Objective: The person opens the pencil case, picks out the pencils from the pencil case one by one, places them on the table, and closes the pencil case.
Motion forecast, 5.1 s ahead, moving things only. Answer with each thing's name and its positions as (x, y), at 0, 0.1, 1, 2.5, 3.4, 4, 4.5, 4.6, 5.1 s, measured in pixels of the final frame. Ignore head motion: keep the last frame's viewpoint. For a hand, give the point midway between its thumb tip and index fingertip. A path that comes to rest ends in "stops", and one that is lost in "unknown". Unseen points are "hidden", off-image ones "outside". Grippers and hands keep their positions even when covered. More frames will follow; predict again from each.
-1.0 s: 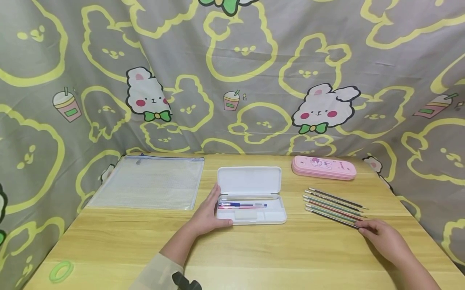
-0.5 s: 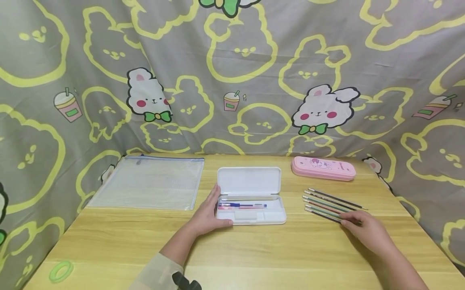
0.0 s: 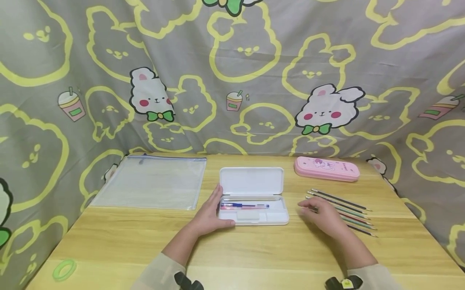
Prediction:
tan wooden pencil: (251, 199) (251, 199) (252, 200) (262, 196) (312, 205) (337, 223) (340, 226) stops
right hand: (301, 209) (295, 208) (270, 203) (281, 202) (335, 216) (361, 235) (364, 238) (364, 238) (359, 233)

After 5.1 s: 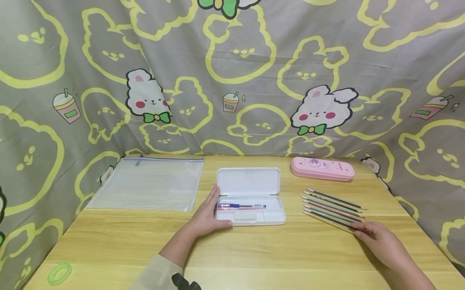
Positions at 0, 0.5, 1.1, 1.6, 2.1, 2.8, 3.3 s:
right hand: (354, 231) (319, 205) (284, 174) (278, 170) (282, 177) (285, 205) (281, 209)

